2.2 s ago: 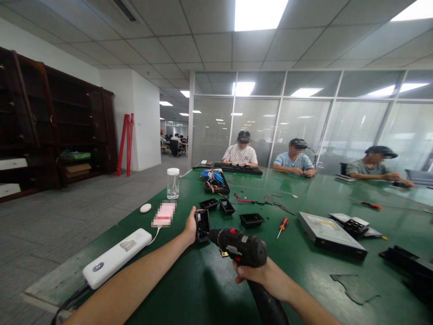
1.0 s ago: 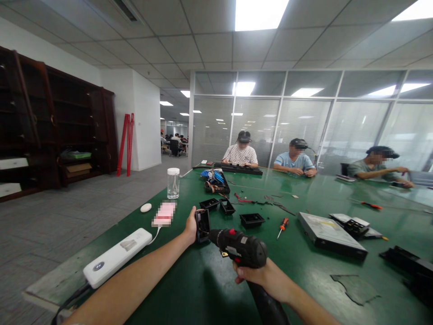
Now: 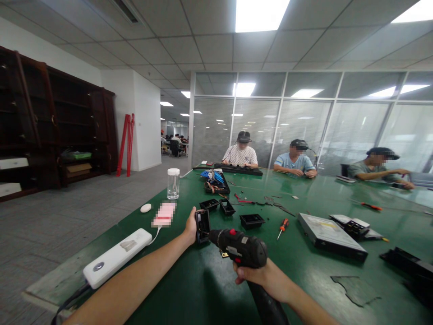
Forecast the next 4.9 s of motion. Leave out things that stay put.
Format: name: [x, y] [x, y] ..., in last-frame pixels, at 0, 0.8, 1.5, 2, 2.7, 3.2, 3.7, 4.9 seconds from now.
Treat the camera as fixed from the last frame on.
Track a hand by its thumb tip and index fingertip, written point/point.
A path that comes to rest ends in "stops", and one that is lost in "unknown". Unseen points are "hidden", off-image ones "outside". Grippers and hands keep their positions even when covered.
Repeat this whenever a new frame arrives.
right hand: [241, 273]/[234, 265] [241, 273]/[234, 266] [241, 273]/[234, 266] [241, 273]/[235, 267] [241, 273]/[233, 264] [240, 272]/[234, 266] [240, 272]/[234, 265] [250, 268]/[235, 260]

